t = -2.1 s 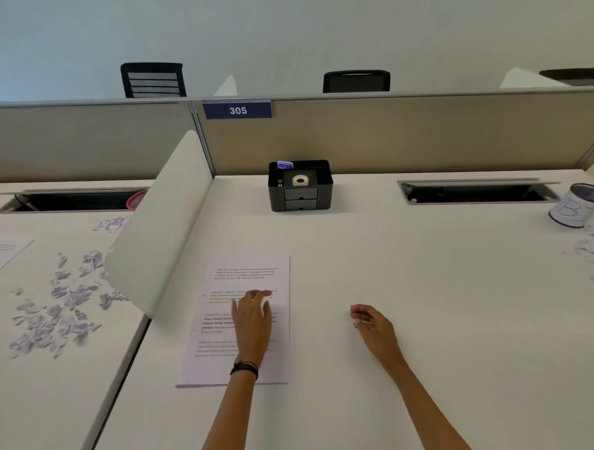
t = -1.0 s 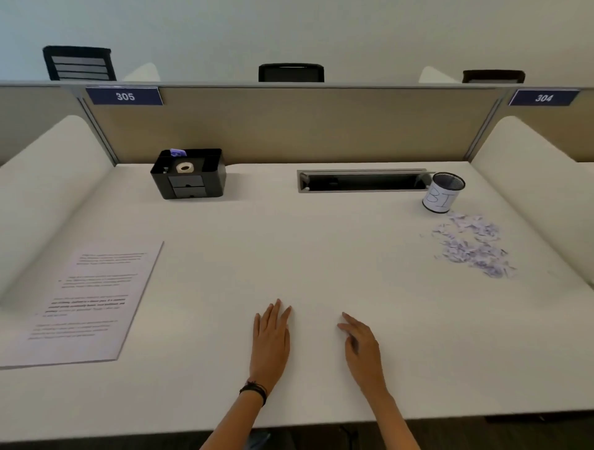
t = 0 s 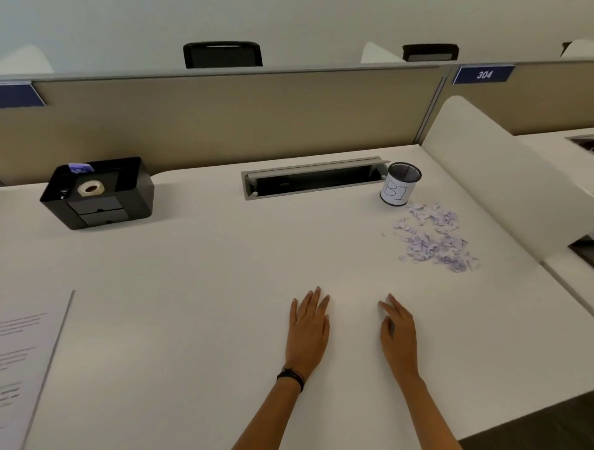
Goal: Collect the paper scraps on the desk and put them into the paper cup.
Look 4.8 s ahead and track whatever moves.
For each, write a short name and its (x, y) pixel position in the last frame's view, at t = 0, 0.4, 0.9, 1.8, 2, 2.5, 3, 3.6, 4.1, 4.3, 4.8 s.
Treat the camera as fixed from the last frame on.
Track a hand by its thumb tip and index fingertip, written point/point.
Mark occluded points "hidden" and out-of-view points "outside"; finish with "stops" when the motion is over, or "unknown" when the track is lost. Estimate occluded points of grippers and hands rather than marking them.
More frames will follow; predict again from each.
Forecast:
left hand: (323, 320)/(325, 303) (325, 318)/(327, 300) (335, 297)/(334, 285) (352, 276)/(338, 266) (354, 275)/(338, 265) (359, 274)/(345, 260) (360, 266)/(344, 256) (356, 269)/(342, 256) (357, 266)/(343, 257) (389, 253)/(373, 241) (413, 259)/(418, 250)
right hand: (388, 322)/(380, 303) (398, 314)/(389, 297) (425, 295)/(417, 276) (436, 269)/(430, 255) (439, 261)/(434, 252) (438, 216)/(435, 211) (418, 167)/(410, 163) (439, 185)/(427, 178) (418, 216)/(403, 209) (421, 215)/(409, 213) (429, 194)/(426, 192)

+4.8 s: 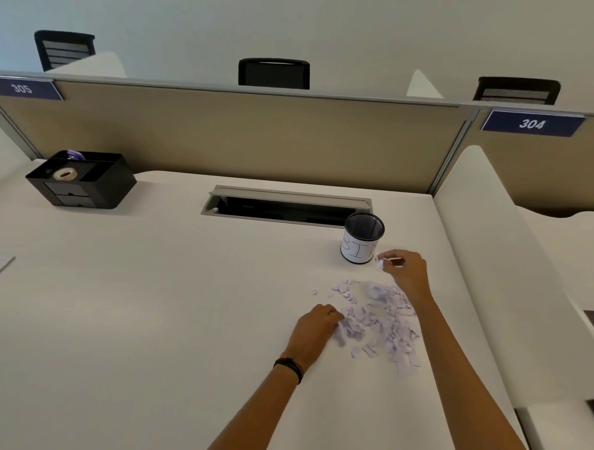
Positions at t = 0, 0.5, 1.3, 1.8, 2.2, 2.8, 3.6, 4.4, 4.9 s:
pile of white paper scraps: (378, 318) (376, 319) (376, 319) (368, 321) (368, 319) (363, 322) (369, 327) stops
left hand: (334, 335)/(342, 327) (338, 259)/(341, 257) (364, 227)/(367, 217) (332, 277)/(324, 261) (362, 316)/(351, 286) (342, 313)/(344, 310) (350, 242)/(353, 241) (356, 206)/(357, 203) (359, 269)/(361, 269)
right hand: (383, 262)/(378, 259) (377, 224)/(373, 219) (414, 277)/(412, 269) (372, 287)/(376, 270) (382, 297)/(380, 280) (371, 314)/(365, 306) (378, 245)/(377, 240) (380, 206)/(375, 203) (416, 278)/(408, 272)

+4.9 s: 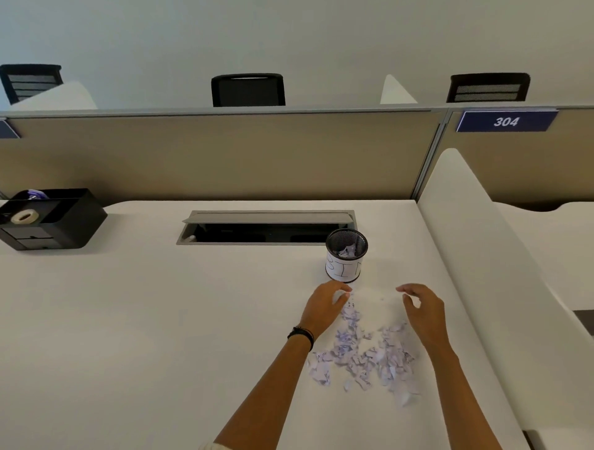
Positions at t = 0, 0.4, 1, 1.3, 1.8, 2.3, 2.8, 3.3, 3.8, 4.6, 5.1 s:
pile of white paper scraps: (362, 353) (367, 355) (363, 358) (357, 363) (358, 370) (356, 376) (363, 376) (363, 376) (363, 376) (357, 375) (347, 380)
left hand: (346, 290)/(348, 289) (360, 313)/(351, 296) (343, 344)/(340, 325) (340, 352)/(336, 330) (331, 379)/(334, 358) (315, 385)/(321, 370) (326, 299)/(330, 306) (343, 231)/(350, 235) (332, 244)/(338, 240) (334, 314)/(331, 294) (322, 350)/(322, 326)
right hand: (406, 295)/(397, 289) (407, 324)/(407, 308) (382, 309)/(378, 297) (381, 354)/(366, 333) (377, 384)/(373, 365) (385, 371)/(378, 368) (369, 306)/(365, 300) (360, 237)/(357, 237) (382, 253)/(376, 240) (344, 309)/(342, 290) (367, 368)/(357, 336)

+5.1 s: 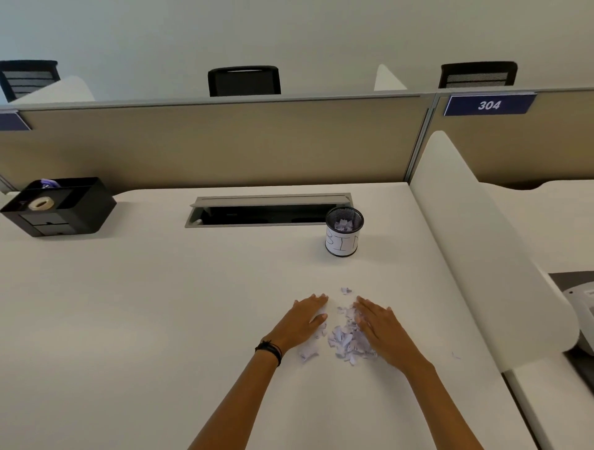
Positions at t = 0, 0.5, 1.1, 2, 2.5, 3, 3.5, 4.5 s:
pile of white paper scraps: (347, 336) (362, 336) (357, 332) (359, 334) (358, 335) (358, 335) (358, 335) (346, 334)
left hand: (324, 313)/(324, 293) (341, 349)/(333, 303) (365, 367)/(345, 342) (328, 305)/(332, 311) (342, 226)/(341, 223) (342, 213)/(339, 205) (344, 273)/(341, 261) (329, 364)/(319, 326)
right hand: (364, 320)/(355, 301) (407, 347)/(402, 320) (374, 344)/(365, 327) (384, 328)/(380, 321) (365, 236)/(364, 229) (362, 212)/(355, 205) (408, 282)/(396, 273) (363, 339)/(364, 309)

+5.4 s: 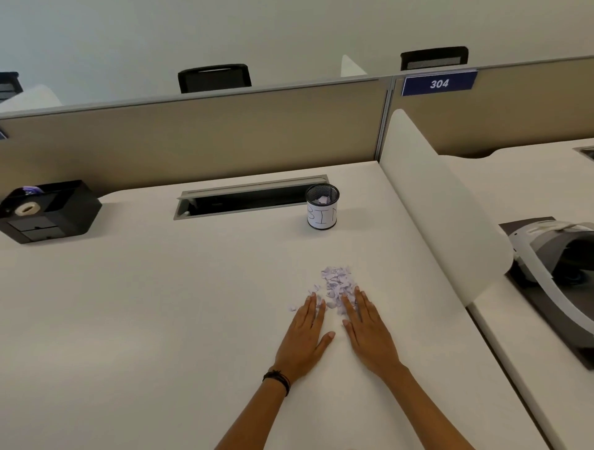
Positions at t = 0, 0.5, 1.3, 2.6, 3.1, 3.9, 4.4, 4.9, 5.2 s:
left hand: (333, 331)/(321, 296) (329, 305)/(335, 283) (315, 298)/(318, 296) (312, 189)/(312, 184) (309, 234)/(309, 225) (310, 262)/(310, 251) (299, 275)/(303, 264) (295, 277)/(300, 269) (296, 275)/(301, 269)
right hand: (345, 315)/(347, 290) (345, 308)/(339, 285) (347, 290)/(344, 284) (353, 208)/(343, 204) (337, 244)/(332, 234) (338, 269)/(319, 264) (341, 278)/(330, 269) (344, 265)/(338, 267) (336, 224)/(335, 222)

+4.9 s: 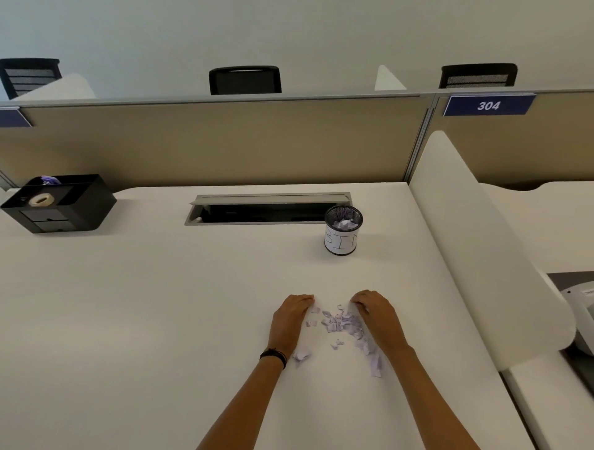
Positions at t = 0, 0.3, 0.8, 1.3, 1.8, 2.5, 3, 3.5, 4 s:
left hand: (305, 308)/(310, 298) (305, 306)/(311, 299) (317, 262)/(322, 260) (341, 213)/(340, 205) (262, 279)/(264, 267) (257, 330)/(257, 309) (256, 332)/(258, 312) stops
right hand: (360, 301)/(353, 301) (356, 255)/(355, 252) (356, 209)/(350, 204) (389, 264)/(380, 256) (363, 311)/(356, 291) (361, 340)/(358, 322) (369, 339)/(357, 339) (359, 255)/(359, 249) (349, 213)/(347, 208)

